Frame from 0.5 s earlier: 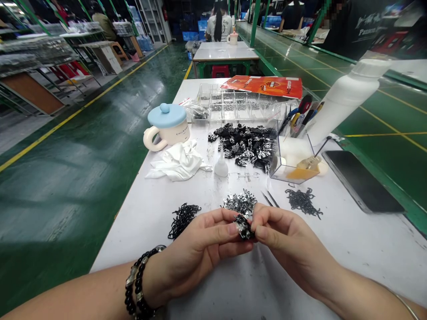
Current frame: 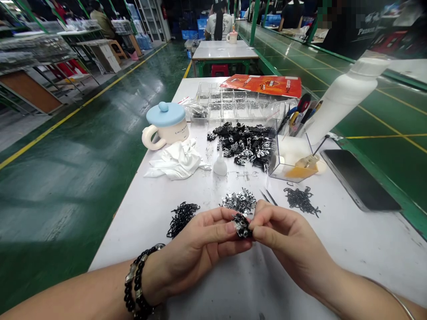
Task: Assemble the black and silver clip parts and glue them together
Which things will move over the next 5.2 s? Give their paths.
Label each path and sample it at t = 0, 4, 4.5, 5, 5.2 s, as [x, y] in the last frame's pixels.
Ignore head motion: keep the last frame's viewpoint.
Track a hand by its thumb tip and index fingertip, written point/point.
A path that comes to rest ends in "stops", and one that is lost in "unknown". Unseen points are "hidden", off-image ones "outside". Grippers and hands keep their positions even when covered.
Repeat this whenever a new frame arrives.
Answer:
black and silver clip assembly: [242, 226] hidden outside [262, 278] [259, 269]

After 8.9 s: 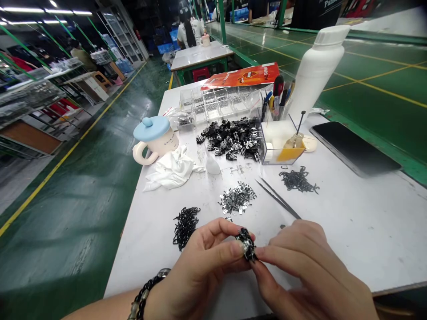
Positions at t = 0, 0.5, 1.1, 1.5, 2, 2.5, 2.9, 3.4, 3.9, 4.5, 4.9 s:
black and silver clip assembly: [247, 245] [249, 250] [251, 256] [254, 264] [256, 267] [260, 267] [272, 274] [264, 279] [264, 274] [255, 265] [255, 258]
left hand: [246, 244]/[241, 236] [249, 246]/[246, 236] [245, 248]/[249, 249] [249, 252]/[255, 263] [251, 254]/[265, 263] [250, 258]/[255, 242] [253, 280]/[260, 238] [251, 292]/[262, 273] [251, 287]/[263, 282] [247, 272]/[268, 261] [257, 276]/[253, 251]

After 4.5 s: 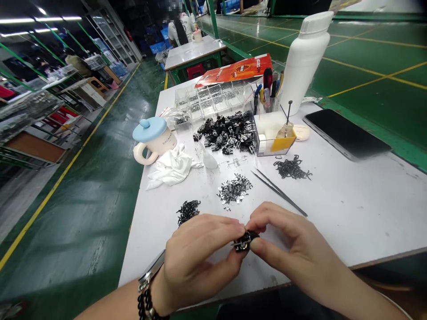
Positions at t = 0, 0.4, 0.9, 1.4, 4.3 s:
black tweezers: [281, 193] [281, 193] [281, 193] [281, 193] [289, 248]
left hand: [239, 248]/[254, 234] [248, 251]/[245, 231] [245, 243]/[243, 231] [249, 244]/[242, 233] [245, 267]/[249, 248]
right hand: [249, 244]/[248, 239] [252, 238]/[257, 246] [249, 232]/[261, 247] [269, 218]/[268, 217] [294, 246]/[293, 253]

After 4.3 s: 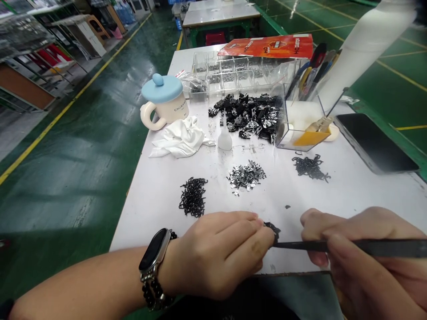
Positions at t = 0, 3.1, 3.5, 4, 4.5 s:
black and silver clip assembly: [270, 234] [249, 197] [252, 206] [255, 212] [258, 218]
black tweezers: [354, 247] [296, 194] [285, 181] stops
small translucent glue bottle: [225, 140] [225, 140] [225, 140] [239, 133] [352, 137]
left hand: [266, 254]/[274, 236] [251, 198]/[254, 199] [252, 212]/[251, 211] unknown
right hand: [333, 243]/[334, 251] [304, 190]/[287, 188] [240, 150]/[238, 134] [239, 125]/[255, 132] [412, 110]/[375, 137]

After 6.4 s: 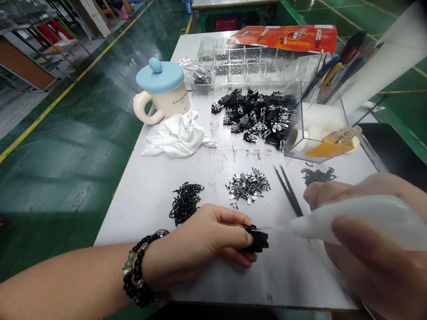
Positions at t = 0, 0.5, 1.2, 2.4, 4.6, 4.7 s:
small translucent glue bottle: hidden hidden [257, 149] [226, 143] stops

